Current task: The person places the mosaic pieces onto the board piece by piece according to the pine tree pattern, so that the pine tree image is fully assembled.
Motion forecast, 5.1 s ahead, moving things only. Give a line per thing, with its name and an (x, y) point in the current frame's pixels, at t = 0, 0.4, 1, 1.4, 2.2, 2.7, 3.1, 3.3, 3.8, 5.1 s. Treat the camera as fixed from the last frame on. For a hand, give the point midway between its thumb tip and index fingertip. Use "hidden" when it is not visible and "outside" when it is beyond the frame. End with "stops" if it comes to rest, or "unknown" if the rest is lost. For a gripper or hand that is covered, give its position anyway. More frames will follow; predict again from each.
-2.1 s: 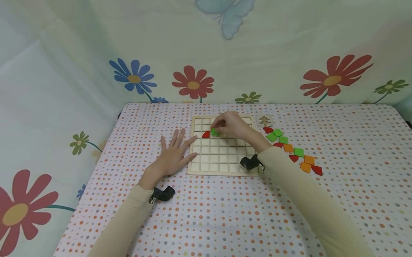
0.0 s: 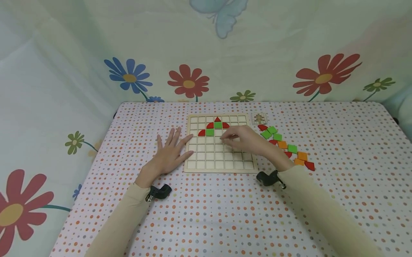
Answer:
orange square tile: (282, 144) (282, 144) (281, 144) (282, 143) (258, 134) (219, 130) stops
right hand: (233, 142) (277, 147) (289, 145) (290, 145) (265, 136) (226, 128) (225, 130) (225, 130) (224, 130) (284, 142)

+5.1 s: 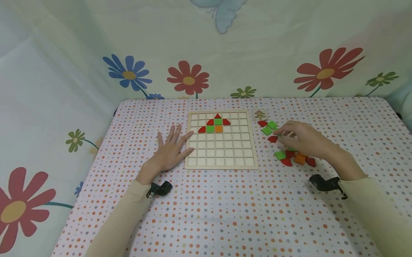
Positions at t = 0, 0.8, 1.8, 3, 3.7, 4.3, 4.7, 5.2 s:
green square tile: hidden (293, 146) (284, 144) (227, 129) stops
right hand: (285, 139) (300, 146) (291, 146) (235, 127) (233, 128) (235, 127) (251, 129) (281, 141)

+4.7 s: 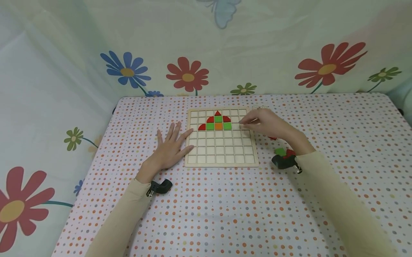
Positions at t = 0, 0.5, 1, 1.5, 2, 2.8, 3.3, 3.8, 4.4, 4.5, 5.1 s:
red quarter-circle tile: (273, 138) (274, 136) (273, 136) (273, 136) (274, 135) (264, 127) (240, 127) (236, 129) stops
right hand: (251, 126) (282, 138) (282, 138) (282, 138) (283, 139) (271, 130) (248, 123) (243, 125) (243, 126) (243, 126) (258, 122)

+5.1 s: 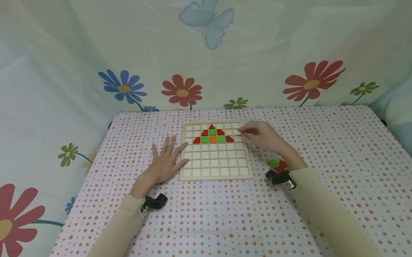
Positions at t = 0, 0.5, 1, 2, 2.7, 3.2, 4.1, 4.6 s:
red quarter-circle tile: (256, 132) (256, 132) (255, 133) (246, 133) (204, 146) stops
right hand: (250, 133) (273, 133) (263, 135) (252, 136) (212, 146) stops

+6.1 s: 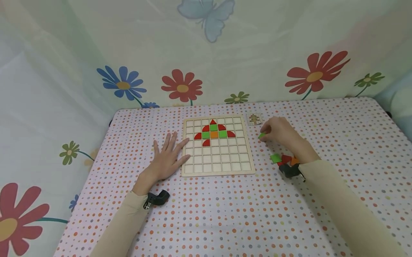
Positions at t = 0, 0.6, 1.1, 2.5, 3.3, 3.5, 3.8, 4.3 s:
green square tile: (262, 136) (262, 135) (248, 133) (214, 142) stops
right hand: (270, 137) (270, 137) (255, 135) (221, 141) (223, 141) (227, 143) (253, 156) (289, 168)

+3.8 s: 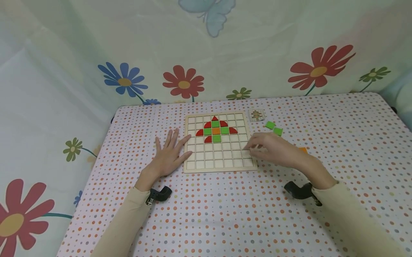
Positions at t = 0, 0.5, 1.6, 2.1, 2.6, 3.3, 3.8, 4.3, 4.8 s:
red quarter-circle tile: (285, 162) (284, 161) (285, 160) (264, 152) (232, 140) (227, 140) stops
right hand: (256, 153) (292, 165) (292, 163) (268, 156) (240, 141) (235, 139) (232, 135) stops

